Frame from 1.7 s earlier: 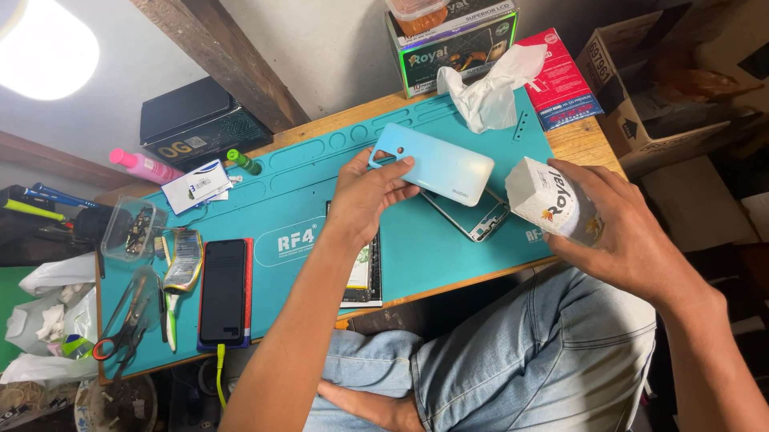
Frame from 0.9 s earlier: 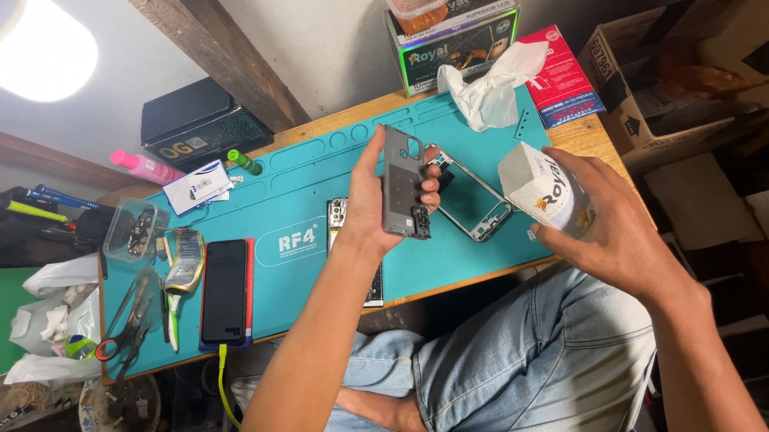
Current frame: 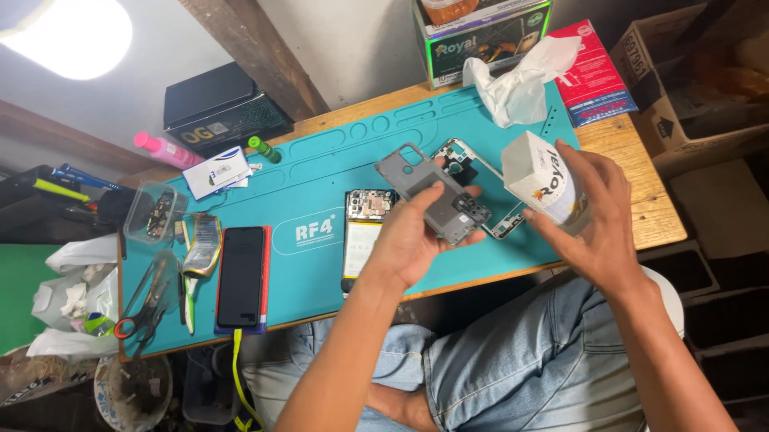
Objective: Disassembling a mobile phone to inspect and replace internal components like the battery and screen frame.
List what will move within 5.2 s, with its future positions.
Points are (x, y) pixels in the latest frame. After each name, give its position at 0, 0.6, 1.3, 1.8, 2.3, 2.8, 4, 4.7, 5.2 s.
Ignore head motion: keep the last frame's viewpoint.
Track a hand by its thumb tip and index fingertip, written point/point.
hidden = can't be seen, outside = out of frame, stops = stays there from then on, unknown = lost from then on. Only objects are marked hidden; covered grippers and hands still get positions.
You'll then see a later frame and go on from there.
light blue phone back cover with grey inside: (427, 192) (403, 175) (429, 168) (437, 155) (428, 158) (419, 154) (405, 151) (409, 161) (420, 173)
white Royal LCD box: (544, 181) (549, 178) (552, 182) (596, 237) (596, 228) (593, 219) (597, 213) stops
small black motherboard cover: (471, 209) (437, 202) (457, 208) (478, 201) (481, 194) stops
left hand: (436, 188)/(444, 162) (417, 190)/(421, 176) (454, 195)/(449, 169) (468, 196)/(461, 166) (431, 200)/(443, 160) (434, 192)/(435, 161) (425, 191)/(422, 165) (426, 187)/(425, 165) (435, 210)/(430, 177)
right hand: (530, 219)/(559, 149) (531, 210)/(573, 148) (533, 213)/(575, 150) (539, 232)/(627, 195) (542, 227)/(627, 187) (540, 225)/(623, 174) (545, 224)/(625, 169) stops

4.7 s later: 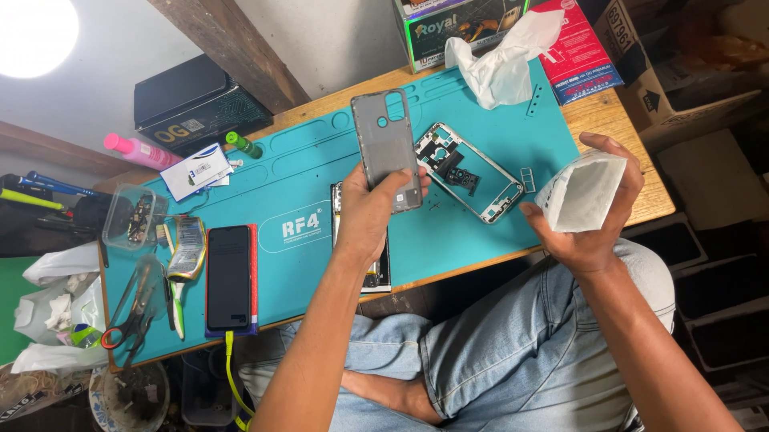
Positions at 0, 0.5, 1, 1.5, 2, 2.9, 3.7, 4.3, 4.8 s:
light blue phone back cover with grey inside: (387, 150) (399, 162) (394, 159) (393, 158) (401, 153) (342, 130) (338, 142) stops
white Royal LCD box: (580, 192) (580, 191) (581, 190) (580, 189) (581, 189) (586, 188) (453, 211) (432, 206) (446, 201)
left hand: (406, 176)/(404, 154) (417, 199)/(411, 165) (397, 176)/(399, 158) (415, 206)/(399, 151) (387, 190)/(406, 144) (324, 145)/(315, 126) (401, 199)/(421, 173) (410, 205)/(420, 182) (398, 202)/(411, 179)
right hand: (530, 205)/(607, 143) (529, 205)/(605, 143) (531, 203)/(607, 142) (532, 202)/(605, 142) (533, 203)/(607, 142) (537, 200)/(614, 143) (486, 237)/(469, 169) (484, 213)/(454, 164) (474, 231)/(481, 160)

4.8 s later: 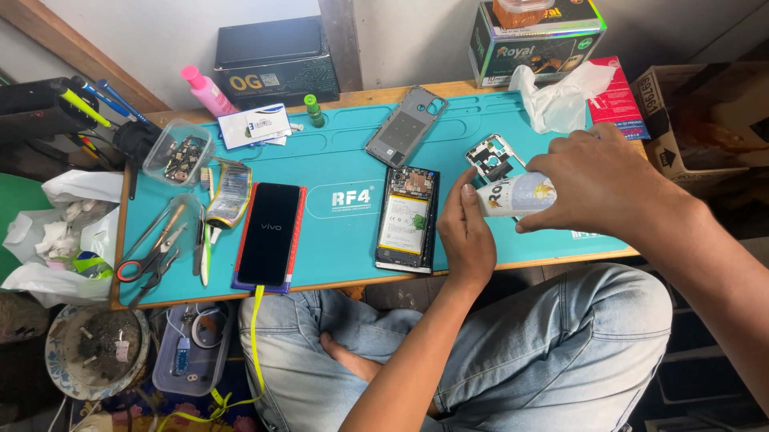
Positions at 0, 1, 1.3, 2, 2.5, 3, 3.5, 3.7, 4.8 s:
light blue phone back cover with grey inside: (406, 127) (406, 127) (406, 127) (406, 127) (406, 127) (406, 127) (406, 127) (417, 121) (381, 147)
white Royal LCD box: (519, 196) (533, 192) (531, 195) (543, 184) (591, 278) (630, 165) (623, 195) stops
left hand: (468, 189)/(477, 172) (542, 237)/(504, 180) (550, 243)/(485, 180) (536, 235)/(502, 174) (544, 287)/(533, 207) (472, 226)/(479, 207) (447, 164)/(447, 146) (411, 149)/(398, 127) (420, 246)/(381, 200)
right hand: (523, 233)/(538, 170) (546, 221)/(548, 167) (543, 227)/(552, 179) (548, 217)/(558, 157) (521, 285)/(599, 233) (594, 184)/(662, 160) (598, 197)/(654, 159) (597, 216)/(634, 190) (457, 270)/(464, 245)

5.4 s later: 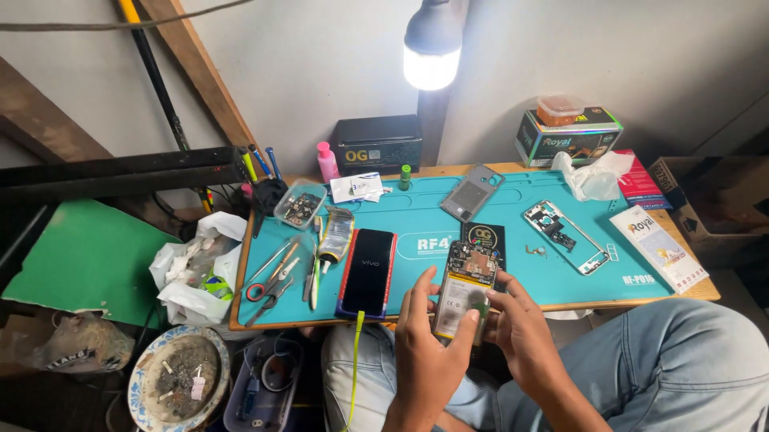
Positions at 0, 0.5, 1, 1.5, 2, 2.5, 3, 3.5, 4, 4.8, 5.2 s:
opened phone body with battery: (464, 292) (462, 290) (510, 254) (593, 221) (585, 221) (538, 230) (529, 230) (537, 228) (532, 234) (543, 228) (547, 226)
small fingerprint sensor with flex cable: (536, 251) (536, 251) hidden hidden hidden (478, 242) (488, 244) (505, 235) (513, 233) stops
left hand: (470, 317)/(433, 270) (442, 308)/(443, 281) (465, 263)/(471, 255) (528, 241)/(526, 238) (521, 249)/(519, 243) (494, 232)/(492, 228) (504, 240)/(495, 227) (522, 231)/(520, 215) (530, 228)/(529, 215) (530, 226)/(531, 213) (532, 227)/(535, 214)
right hand: (494, 294)/(487, 271) (489, 286)/(476, 260) (514, 267)/(516, 235) (590, 233)/(592, 203) (575, 237)/(580, 205) (523, 245)/(529, 217) (517, 249)/(520, 212) (525, 246)/(524, 213) (530, 244)/(521, 217) (532, 243)/(518, 222) (536, 237)/(521, 219)

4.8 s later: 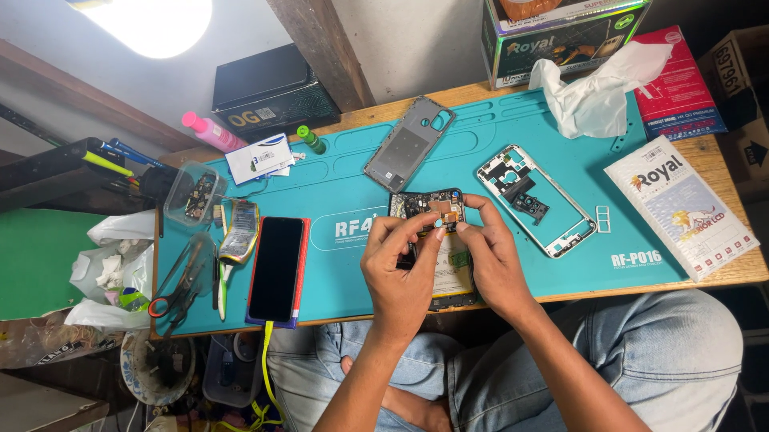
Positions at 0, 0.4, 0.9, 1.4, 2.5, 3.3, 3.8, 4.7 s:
opened phone body with battery: (440, 246) (439, 246) (437, 246) (441, 245) (682, 206) (687, 210) (679, 211) (560, 222)
silver phone middle frame: (536, 202) (536, 202) (536, 202) (536, 202) (536, 202) (544, 201) (516, 192) (435, 204)
left hand: (442, 228)/(439, 211) (444, 230)/(443, 214) (443, 230)/(440, 212) (436, 227)/(402, 196) (518, 218)/(504, 225) (522, 205)/(503, 234) (488, 198)/(482, 222) (407, 223)/(407, 238)
right hand: (472, 229)/(455, 201) (472, 225)/(455, 199) (472, 225)/(455, 202) (454, 233)/(452, 197) (690, 217)/(746, 172) (690, 217)/(739, 174) (687, 220)/(734, 175) (568, 223)/(617, 152)

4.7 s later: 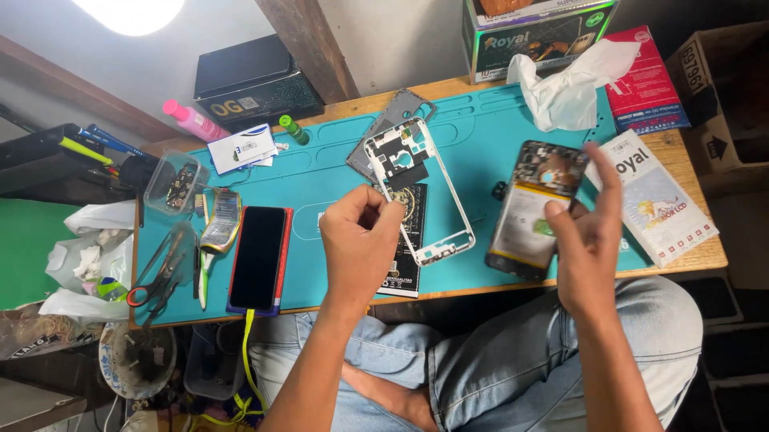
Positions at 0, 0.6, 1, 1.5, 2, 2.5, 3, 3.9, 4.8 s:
opened phone body with battery: (537, 210) (463, 243) (607, 205) (437, 243) (403, 236) (396, 238) stops
silver phone middle frame: (419, 192) (461, 203) (638, 136) (384, 207) (332, 234) (387, 230) (415, 256) (391, 258) (574, 209)
left hand: (392, 211)/(392, 226) (374, 216)/(385, 230) (462, 216)/(458, 215) (374, 258)/(379, 252) (333, 281)/(334, 275) (374, 283)/(379, 274) (380, 285)/(382, 267) (395, 284)/(400, 281) (429, 228)/(431, 220)
right hand: (547, 214)/(593, 146) (472, 243)/(463, 250) (628, 208)/(614, 196) (436, 238)/(423, 216) (408, 252)/(409, 195) (427, 238)/(404, 227) (419, 284)/(402, 257) (411, 294)/(409, 255) (623, 222)/(621, 194)

